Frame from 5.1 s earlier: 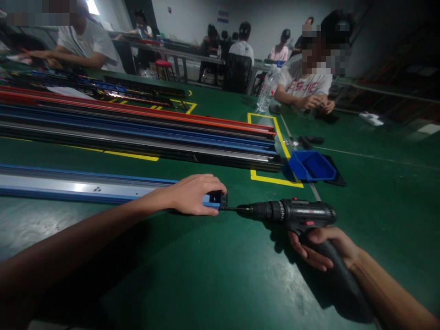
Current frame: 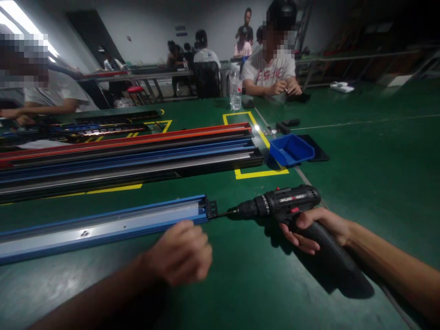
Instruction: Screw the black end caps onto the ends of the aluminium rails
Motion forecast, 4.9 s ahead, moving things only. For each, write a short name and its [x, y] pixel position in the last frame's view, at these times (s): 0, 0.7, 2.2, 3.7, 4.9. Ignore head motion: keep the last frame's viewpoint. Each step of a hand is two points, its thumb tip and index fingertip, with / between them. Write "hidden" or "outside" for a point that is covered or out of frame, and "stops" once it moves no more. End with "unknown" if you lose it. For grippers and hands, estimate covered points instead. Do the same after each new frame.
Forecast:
left hand: [209, 241]/[209, 230] [206, 221]/[206, 195] stops

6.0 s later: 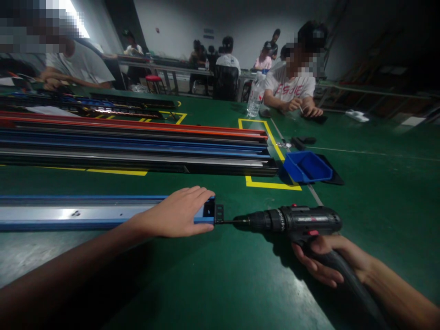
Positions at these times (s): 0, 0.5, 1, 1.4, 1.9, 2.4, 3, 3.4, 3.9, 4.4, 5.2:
left hand: [212, 226]/[214, 198] [212, 227]/[214, 199] [212, 226]/[214, 198] [213, 226]/[214, 198] [213, 226]/[221, 195] [214, 227]/[218, 209] stops

